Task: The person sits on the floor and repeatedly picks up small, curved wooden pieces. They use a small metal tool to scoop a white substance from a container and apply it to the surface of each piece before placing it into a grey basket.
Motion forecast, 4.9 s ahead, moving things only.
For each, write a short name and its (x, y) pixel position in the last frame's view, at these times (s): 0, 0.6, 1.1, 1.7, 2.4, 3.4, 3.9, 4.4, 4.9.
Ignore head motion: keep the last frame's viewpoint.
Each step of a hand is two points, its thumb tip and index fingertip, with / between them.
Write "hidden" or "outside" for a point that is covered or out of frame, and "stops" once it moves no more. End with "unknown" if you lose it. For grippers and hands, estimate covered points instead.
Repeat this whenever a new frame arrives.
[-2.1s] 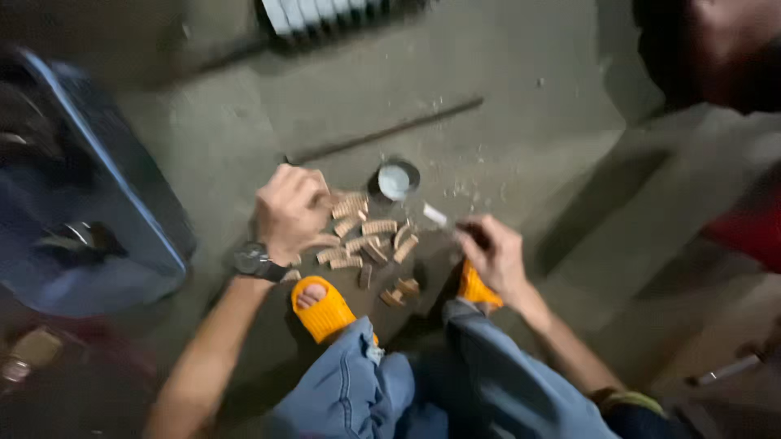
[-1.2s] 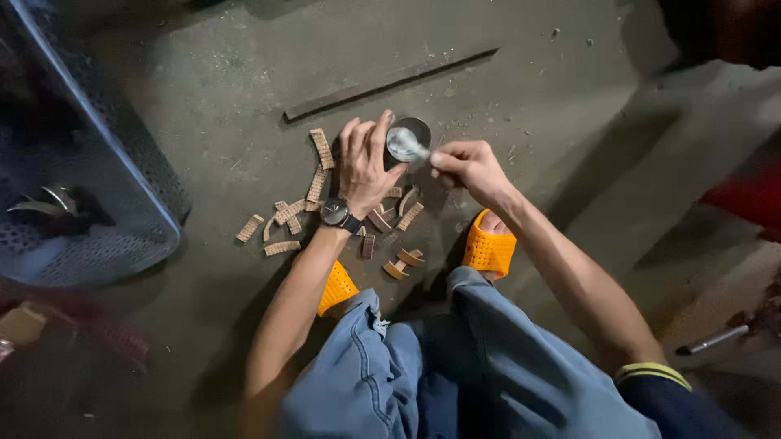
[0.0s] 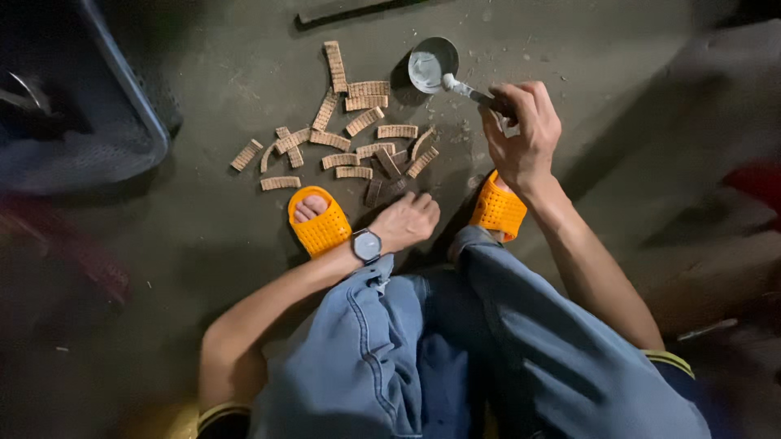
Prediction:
small metal spatula: (476, 95) (480, 104) (491, 112) (435, 148) (447, 126) (455, 95) (440, 135) (432, 141) (479, 91)
curved wooden piece: hidden (383, 166) (349, 137) (395, 123) (405, 124) (425, 152) (400, 116) stops
left hand: (428, 214)/(429, 211) (396, 198)/(397, 162) (343, 145)/(335, 123) (401, 162)/(377, 164) (404, 156)/(389, 161) (420, 167)/(392, 117) (406, 150)/(378, 153) (398, 153)/(383, 155) (397, 155)/(376, 147)
right hand: (487, 100)/(496, 90) (489, 109)/(500, 97) (499, 118)/(510, 102) (445, 160)/(444, 179) (456, 134)/(451, 143) (452, 123)/(451, 113) (450, 149)/(445, 161) (450, 149)/(444, 159) (493, 100)/(479, 113)

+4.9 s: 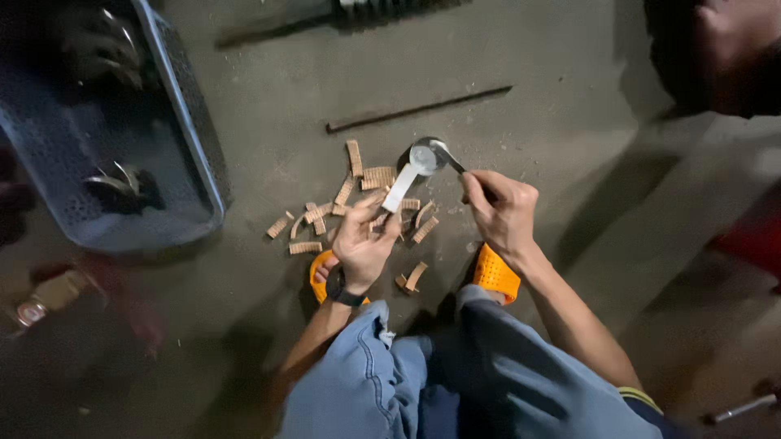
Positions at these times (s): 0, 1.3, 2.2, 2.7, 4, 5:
small metal spatula: (458, 167) (459, 201) (449, 194) (458, 194) (426, 195) (404, 176)
curved wooden piece: (416, 274) (416, 274) (399, 241) (386, 214) (394, 178) (408, 221)
left hand: (397, 215)/(381, 208) outside (423, 266)/(426, 265) (378, 229)/(369, 215) (399, 206)/(381, 203) (397, 200)/(408, 182)
right hand: (468, 173)/(459, 183) (463, 206)/(463, 201) (452, 198)/(456, 189) (461, 197)/(464, 185) (437, 203)/(435, 210) (413, 195)/(410, 186)

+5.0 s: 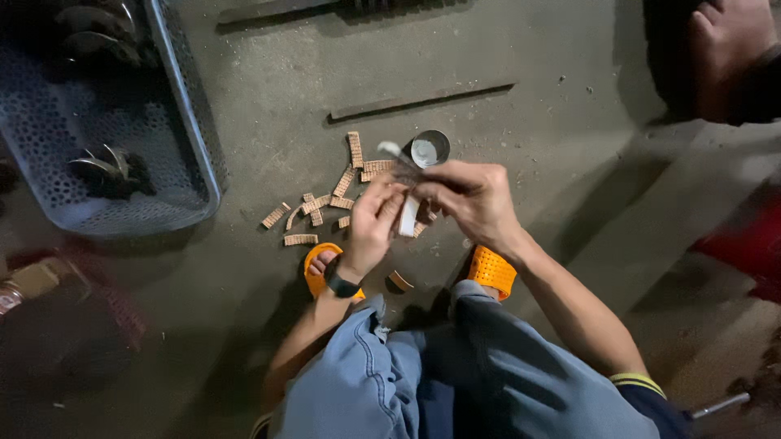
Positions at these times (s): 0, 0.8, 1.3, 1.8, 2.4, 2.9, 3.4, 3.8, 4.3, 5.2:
small metal spatula: (410, 167) (440, 173) (436, 171) (454, 217) (436, 212) (431, 208) (463, 177) (445, 172) (453, 159) (419, 180)
curved wooden piece: (410, 213) (396, 174) (403, 178) (365, 148) hidden hidden hidden hidden hidden hidden
curved wooden piece: (400, 282) (400, 282) (400, 282) (400, 282) (400, 282) (400, 282) (400, 282) (390, 248) (372, 184) (395, 160)
left hand: (400, 193)/(410, 174) (397, 202)/(380, 201) (405, 206)/(392, 206) (355, 178)/(343, 164) outside outside (382, 241)/(372, 238) (422, 286)/(419, 286) (356, 210)/(364, 199) (397, 192)/(373, 191)
right hand: (418, 187)/(416, 178) (447, 177)/(451, 192) (444, 179)/(443, 186) (457, 227)/(451, 220) (446, 218)/(443, 213) (441, 214)/(437, 212) (465, 183)/(470, 175) (447, 177)/(451, 168) (470, 166)/(470, 157) (430, 190)/(430, 208)

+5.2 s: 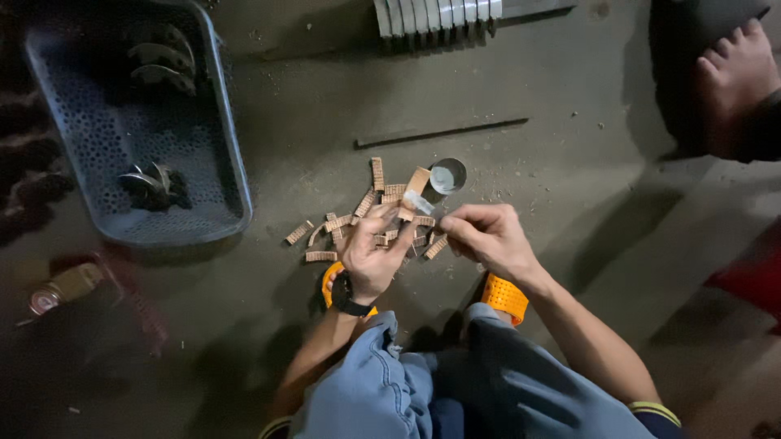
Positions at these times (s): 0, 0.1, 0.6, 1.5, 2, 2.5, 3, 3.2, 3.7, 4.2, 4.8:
small metal spatula: (434, 212) (436, 209) (443, 199) (426, 188) (453, 200) (440, 212) (473, 175) (488, 185) (452, 254) (456, 244) outside
curved wooden piece: (414, 193) (415, 194) (416, 196) (421, 236) (418, 198) (412, 194) (414, 201) (398, 199) (392, 115) hidden hidden
left hand: (414, 222)/(393, 220) (421, 219)/(400, 221) (422, 221)/(408, 221) (416, 221)/(417, 193) (415, 227)/(398, 221) (413, 221)/(397, 223) (414, 227)/(399, 218) (397, 226)/(382, 218) (392, 131)/(384, 112) outside (366, 25)/(355, 11)
right hand: (444, 221)/(443, 238) (440, 216)/(445, 231) (454, 209)/(449, 219) (434, 208)/(433, 199) (462, 206)/(460, 222) (456, 221)/(459, 227) (486, 185)/(479, 196) (496, 199)/(491, 206) (457, 262)/(454, 260) (464, 249)/(460, 251) outside

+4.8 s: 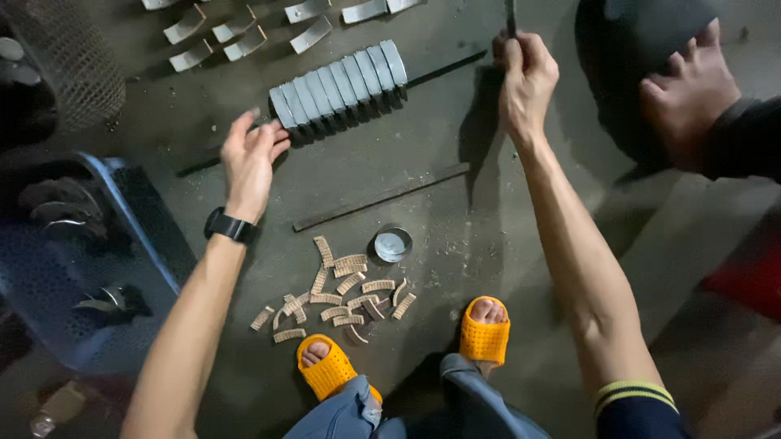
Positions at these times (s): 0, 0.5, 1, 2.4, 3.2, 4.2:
small metal spatula: (510, 22) (507, 26) hidden (416, 329) (378, 313) (384, 382)
row of grey brake shoes: (338, 85) (389, 64) hidden hidden (394, 80) (394, 80)
left hand: (265, 128)/(254, 109) (326, 104)/(298, 78) (321, 193)/(319, 197) (302, 286)/(287, 276) (95, 219)/(92, 231) (355, 405)/(340, 385)
right hand: (513, 45)/(504, 49) (510, 38)/(503, 54) (497, 144)/(487, 151) (422, 339)/(415, 337) (385, 326)/(383, 316) (395, 387)/(400, 397)

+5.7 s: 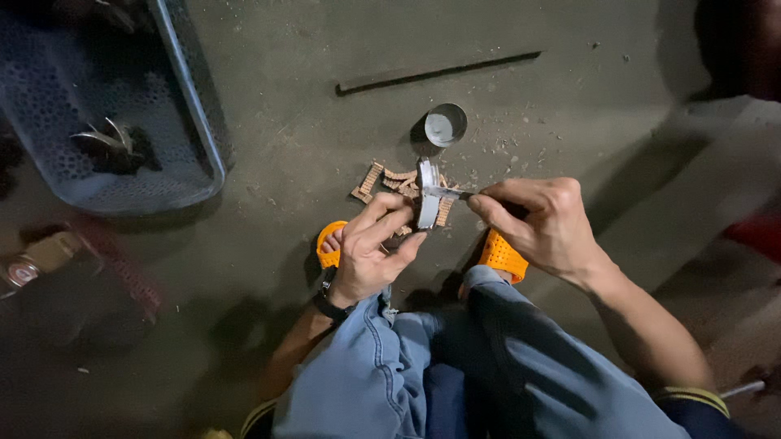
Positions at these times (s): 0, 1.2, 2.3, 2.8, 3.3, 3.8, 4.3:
small metal spatula: (465, 195) (495, 130) (454, 145) (456, 145) (455, 164) (432, 210) (455, 197)
curved metal brake shoe: (427, 194) (419, 93) outside outside hidden hidden hidden
curved metal brake shoe: hidden hidden hidden hidden (309, 171) (412, 178) (405, 184)
left hand: (427, 229)/(419, 218) (413, 136)/(408, 132) (90, 111)/(96, 116) (67, 23)/(61, 26) (322, 202)/(317, 191) (425, 226)/(407, 212) (417, 225)/(403, 215)
right hand: (475, 196)/(474, 207) (502, 149)/(498, 144) (463, 161)/(465, 153) (465, 160)/(468, 150) (464, 174)/(462, 194) (443, 214)/(447, 223) (472, 199)/(473, 206)

